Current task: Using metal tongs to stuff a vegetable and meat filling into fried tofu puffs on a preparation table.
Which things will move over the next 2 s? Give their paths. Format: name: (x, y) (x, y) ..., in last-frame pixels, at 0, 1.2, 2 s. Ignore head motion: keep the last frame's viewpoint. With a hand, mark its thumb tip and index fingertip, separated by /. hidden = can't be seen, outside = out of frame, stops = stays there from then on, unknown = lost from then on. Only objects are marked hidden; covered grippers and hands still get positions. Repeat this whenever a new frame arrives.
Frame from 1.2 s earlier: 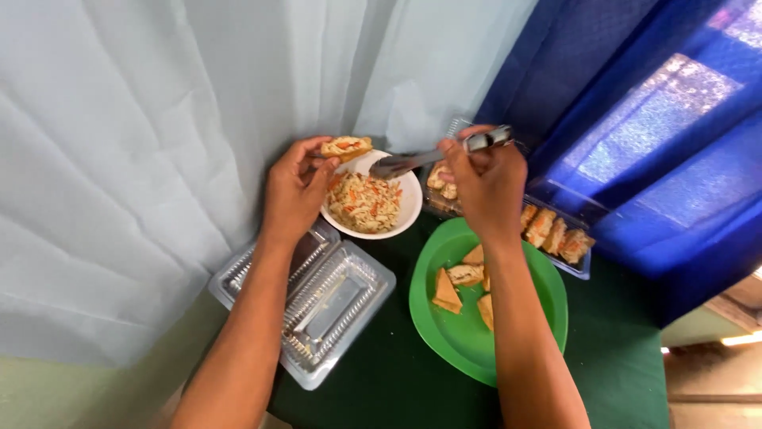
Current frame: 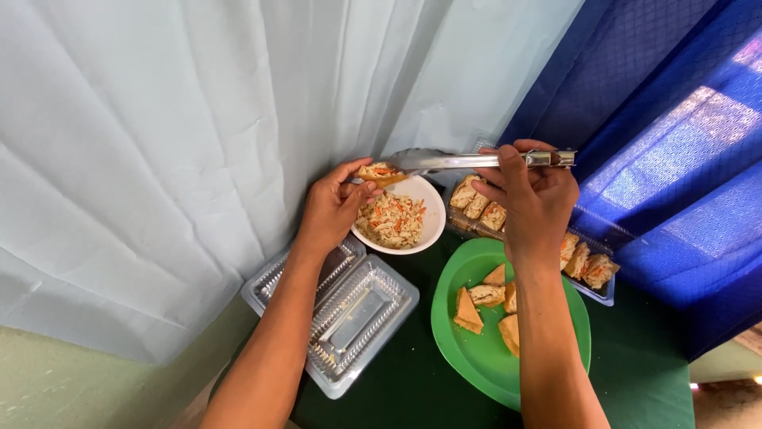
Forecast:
metal tongs: (476, 160) (476, 166) (447, 187)
right hand: (507, 147)/(513, 146) (498, 153)/(501, 151) (446, 182)/(462, 172)

